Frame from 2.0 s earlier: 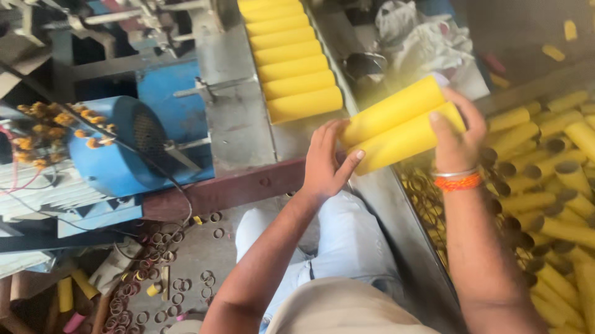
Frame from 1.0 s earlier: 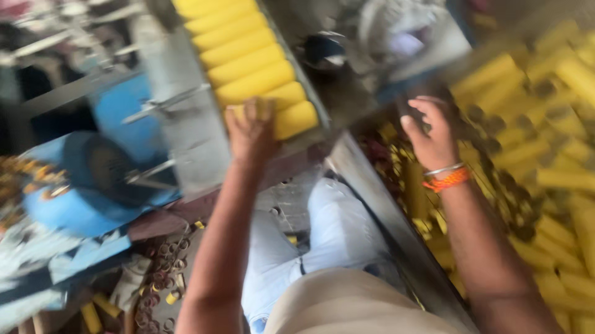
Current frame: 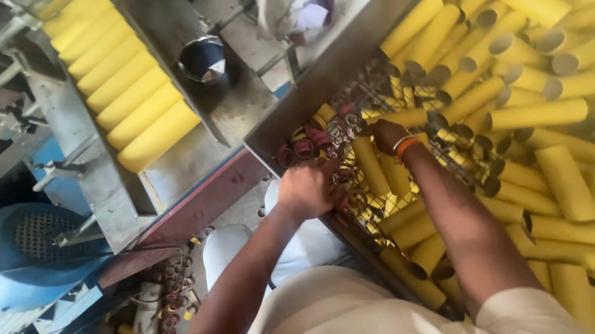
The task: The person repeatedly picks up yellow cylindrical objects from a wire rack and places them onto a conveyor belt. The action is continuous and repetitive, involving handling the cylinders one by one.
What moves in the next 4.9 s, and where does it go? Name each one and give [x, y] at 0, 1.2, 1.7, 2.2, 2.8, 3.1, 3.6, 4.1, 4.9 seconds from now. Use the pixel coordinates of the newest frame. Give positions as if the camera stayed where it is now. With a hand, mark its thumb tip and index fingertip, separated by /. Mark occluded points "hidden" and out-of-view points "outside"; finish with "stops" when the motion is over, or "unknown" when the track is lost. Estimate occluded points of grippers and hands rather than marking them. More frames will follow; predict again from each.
pair of yellow cardboard tubes: [381, 167] [166, 155] [184, 146] [143, 120] stops
pair of yellow cardboard tubes: hidden hidden hidden hidden [408, 124] [416, 115] [420, 116] [284, 113] [163, 146]
left hand: [344, 187]/[340, 158] [216, 170]/[163, 150] [233, 170]/[183, 118] [339, 168]/[332, 136] [339, 172]/[330, 151] [342, 175]/[332, 158] [342, 182]/[326, 179] [293, 180]/[237, 130] [225, 158]/[178, 114]
right hand: [378, 136]/[366, 131] [243, 79]/[232, 62] [327, 96]/[326, 92] [412, 146]/[424, 128] [375, 151]/[364, 132] [409, 137]/[403, 129] [424, 135]/[420, 124] [355, 73]/[355, 43] [366, 128]/[369, 116]

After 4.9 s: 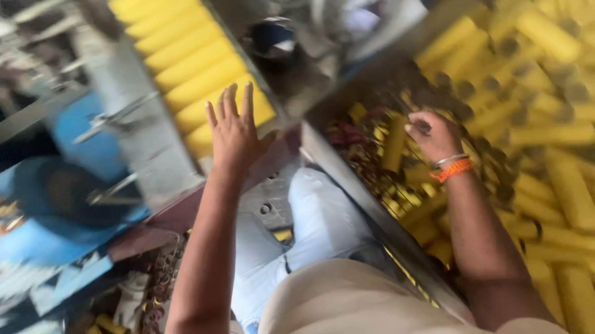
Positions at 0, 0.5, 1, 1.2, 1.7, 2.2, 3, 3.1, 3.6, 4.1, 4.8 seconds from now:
pair of yellow cardboard tubes: [225, 113] [213, 90] [213, 90] [213, 90] [213, 90] [213, 90] [213, 90] [213, 90] hidden hidden hidden
pair of yellow cardboard tubes: hidden [422, 144] [404, 157] [397, 188] [381, 92] [221, 125] [207, 98] stops
pair of yellow cardboard tubes: hidden hidden hidden hidden hidden hidden [414, 224] [414, 224] [409, 221] [437, 165] [269, 132]
left hand: [279, 134]/[250, 84] [379, 160]/[373, 135] [380, 170]/[370, 149] [383, 169]/[371, 148] [352, 178]/[356, 166] [266, 138]/[228, 82] [391, 184]/[390, 156] [392, 181]/[392, 149] [389, 176]/[384, 147] [388, 167]/[380, 126] [296, 160]/[248, 118]
right hand: [406, 130]/[409, 121] [424, 164]/[443, 153] [388, 142]/[379, 134] [392, 162]/[380, 155] [459, 68]/[459, 48] [262, 87]/[258, 82] [421, 223]/[416, 195] [418, 225]/[425, 205] [434, 228]/[430, 210] [466, 148]/[451, 142] [337, 90]/[329, 82]

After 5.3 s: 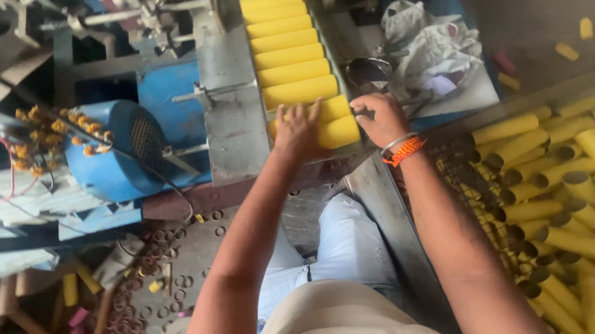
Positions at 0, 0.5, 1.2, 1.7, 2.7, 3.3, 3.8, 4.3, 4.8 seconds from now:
pair of yellow cardboard tubes: [316, 125] [366, 109] [366, 109] [366, 109] [366, 109] [366, 109] hidden hidden hidden
pair of yellow cardboard tubes: hidden hidden [411, 284] [423, 283] [350, 103] [299, 97] stops
pair of yellow cardboard tubes: hidden hidden hidden hidden hidden hidden [459, 234] [432, 234] [517, 147]
left hand: [334, 159]/[316, 97] [400, 188]/[409, 145] [422, 208]/[424, 184] [423, 205]/[416, 185] [364, 143]/[350, 80] [378, 173]/[381, 122] [418, 222]/[426, 195] [419, 220]/[423, 194] [433, 207]/[437, 153]
right hand: [362, 116]/[355, 105] [466, 235]/[466, 227] [423, 262]/[435, 256] [407, 254]/[400, 246] [389, 91]/[390, 76] [495, 215]/[497, 213] [441, 253]/[456, 245] [424, 234]/[429, 225] [532, 161]/[538, 154]

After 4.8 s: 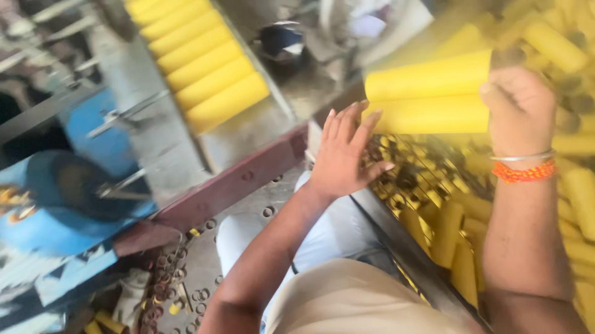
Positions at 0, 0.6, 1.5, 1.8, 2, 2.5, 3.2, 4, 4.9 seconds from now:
pair of yellow cardboard tubes: [428, 95] [294, 122] [242, 108] stops
pair of yellow cardboard tubes: [473, 119] [473, 119] [473, 119] [471, 129] [465, 126] [432, 138] [440, 104] [249, 112] [214, 91]
left hand: [389, 167]/[376, 111] [333, 154]/[309, 92] [383, 180]/[385, 131] [398, 187]/[402, 159] [402, 192]/[399, 172] [403, 194]/[391, 178] [397, 198]/[397, 162] [275, 142]/[244, 92] [374, 188]/[374, 152]
right hand: [481, 89]/[485, 79] [355, 93]/[354, 69] [420, 187]/[421, 181] [448, 169]/[459, 165] [453, 156]/[472, 148] [422, 168]/[429, 161] [513, 94]/[522, 70] [345, 87]/[346, 83] [443, 187]/[461, 171]

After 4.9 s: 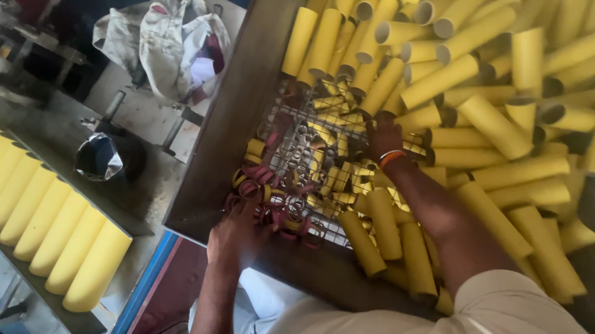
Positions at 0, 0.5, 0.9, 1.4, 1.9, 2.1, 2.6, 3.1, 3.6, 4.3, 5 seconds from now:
pair of yellow cardboard tubes: [402, 104] [395, 104] [334, 130] [120, 261] [106, 257] [107, 271] [59, 268] stops
pair of yellow cardboard tubes: [374, 234] [374, 234] [374, 234] hidden hidden hidden [371, 240] [374, 219] [113, 302] [91, 318] [81, 292]
left hand: [274, 229]/[257, 192] [275, 237]/[261, 203] [274, 222]/[251, 187] [188, 276]/[81, 253] [158, 257]/[84, 235] [161, 253]/[96, 235] [273, 240]/[254, 212] [285, 227]/[274, 208] [213, 275]/[134, 263] [174, 282]/[77, 272] [156, 260]/[88, 247]
right hand: [366, 147]/[371, 123] [363, 115]/[367, 113] [357, 106]/[344, 104] [185, 190]/[166, 184] [160, 196]/[131, 197] [290, 168]/[274, 161] [362, 201]/[354, 192] [359, 182]/[362, 176] [230, 140]/[210, 120] [136, 222]/[115, 204] [242, 125]/[248, 121]

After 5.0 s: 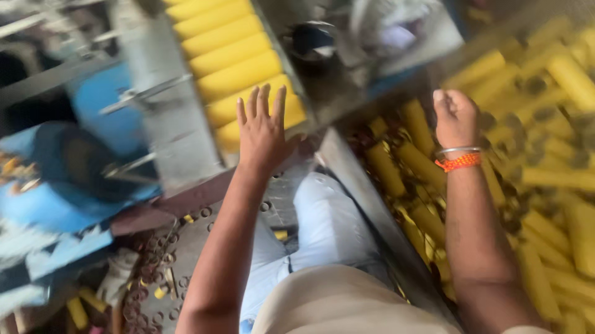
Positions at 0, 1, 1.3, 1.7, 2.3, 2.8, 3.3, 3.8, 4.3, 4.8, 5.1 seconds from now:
pair of yellow cardboard tubes: [258, 113] [234, 87] [234, 87] [234, 87] [234, 87] [234, 87] [234, 87] [234, 87] [234, 87] hidden hidden
yellow cardboard tube: hidden [393, 169] [385, 188] [385, 146] [257, 135] [242, 109] [236, 95] stops
yellow cardboard tube: hidden [436, 177] [427, 173] [408, 166] [397, 156] [408, 145] [308, 0] outside [291, 25] hidden hidden
left hand: [305, 137]/[284, 88] [385, 152]/[378, 138] [390, 153]/[382, 141] [396, 164]/[386, 110] [283, 138]/[278, 97] [272, 128]/[270, 101] [281, 146]/[275, 144] [284, 145]/[276, 140] [303, 160]/[296, 151] [340, 180]/[340, 160] [386, 167]/[381, 142]
right hand: [436, 97]/[435, 98] [404, 166]/[403, 164] [364, 153]/[357, 148] [432, 139]/[428, 124] [419, 142]/[426, 112] [443, 134]/[449, 120] outside outside [328, 6]/outside [414, 57]/[437, 21] [424, 165]/[434, 154]

